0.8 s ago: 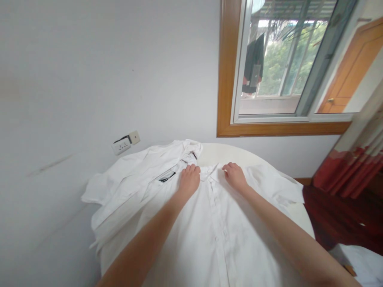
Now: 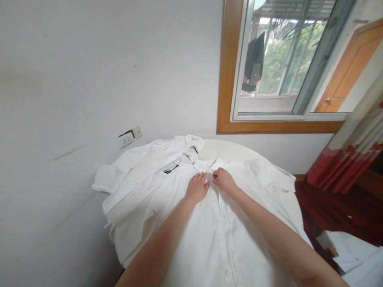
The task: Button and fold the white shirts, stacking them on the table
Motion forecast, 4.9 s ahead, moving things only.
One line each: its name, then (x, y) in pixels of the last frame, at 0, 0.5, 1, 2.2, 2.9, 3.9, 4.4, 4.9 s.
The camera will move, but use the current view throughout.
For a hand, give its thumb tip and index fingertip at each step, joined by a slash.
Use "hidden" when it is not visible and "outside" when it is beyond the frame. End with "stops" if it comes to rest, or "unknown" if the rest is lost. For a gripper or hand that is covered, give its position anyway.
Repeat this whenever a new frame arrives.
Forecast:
left hand: (208, 183)/(206, 174) (207, 183)/(210, 176) (208, 183)/(210, 176) (210, 174)/(209, 173) (214, 188)/(213, 186) (212, 185)/(211, 189) stops
right hand: (215, 179)/(214, 180) (217, 184)/(218, 183) (221, 189)/(219, 192) (217, 193)/(216, 187) (222, 189)/(217, 192) (217, 184)/(215, 186) stops

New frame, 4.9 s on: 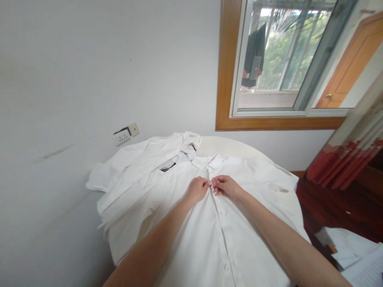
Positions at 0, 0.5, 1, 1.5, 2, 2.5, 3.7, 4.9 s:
white button-up shirt: (219, 222) (218, 222) (218, 221) (219, 221) (218, 221) (218, 220) (217, 208) (219, 209)
left hand: (208, 183)/(209, 187) (207, 184)/(207, 188) (208, 183)/(208, 188) (207, 184)/(207, 189) (208, 183)/(207, 188) (207, 185)/(207, 185) (205, 172)/(205, 165) (207, 183)/(211, 181)
right hand: (213, 185)/(212, 184) (212, 187)/(212, 185) (212, 187)/(211, 187) (211, 182)/(212, 186) (212, 181)/(213, 188) (215, 180)/(215, 188) (216, 172)/(220, 164) (222, 182)/(217, 181)

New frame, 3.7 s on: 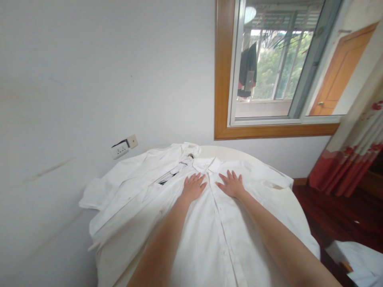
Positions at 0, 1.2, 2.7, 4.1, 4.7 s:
left hand: (205, 183)/(205, 175) (208, 195)/(212, 193) (215, 208)/(214, 210) (213, 206)/(214, 210) (213, 206)/(214, 210)
right hand: (217, 183)/(221, 175) (223, 194)/(219, 193) (222, 210)/(223, 212) (218, 206)/(220, 206) (218, 210)/(219, 210)

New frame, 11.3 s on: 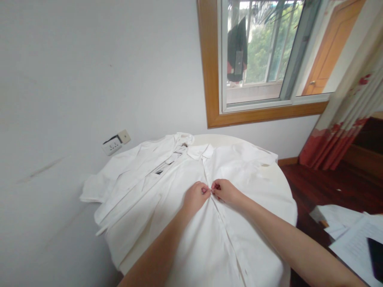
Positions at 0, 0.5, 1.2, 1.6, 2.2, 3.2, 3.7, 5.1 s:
left hand: (207, 191)/(208, 192) (208, 190)/(209, 193) (207, 189)/(208, 190) (207, 189)/(209, 190) (207, 189)/(209, 190) (207, 188)/(209, 189) (207, 189)/(208, 190) (204, 187)/(202, 178)
right hand: (215, 191)/(213, 192) (215, 191)/(214, 193) (211, 186)/(214, 189) (212, 187)/(213, 191) (212, 186)/(213, 191) (212, 185)/(214, 190) (212, 185)/(215, 193) (218, 184)/(220, 173)

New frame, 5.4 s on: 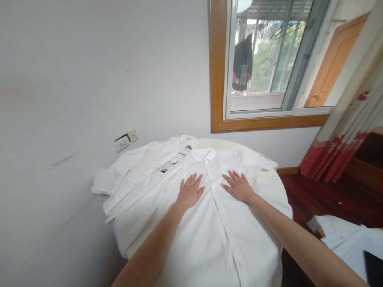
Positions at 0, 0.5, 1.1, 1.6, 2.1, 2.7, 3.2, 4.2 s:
white button-up shirt: (215, 203) (218, 206) (218, 212) (220, 213) stops
left hand: (204, 187)/(203, 178) (211, 205)/(215, 203) (216, 220)/(219, 219) (219, 218)/(220, 217) (219, 217)/(220, 221) stops
right hand: (224, 185)/(224, 176) (226, 207)/(222, 207) (227, 219)/(225, 218) (229, 217)/(227, 218) (226, 218)/(225, 217) stops

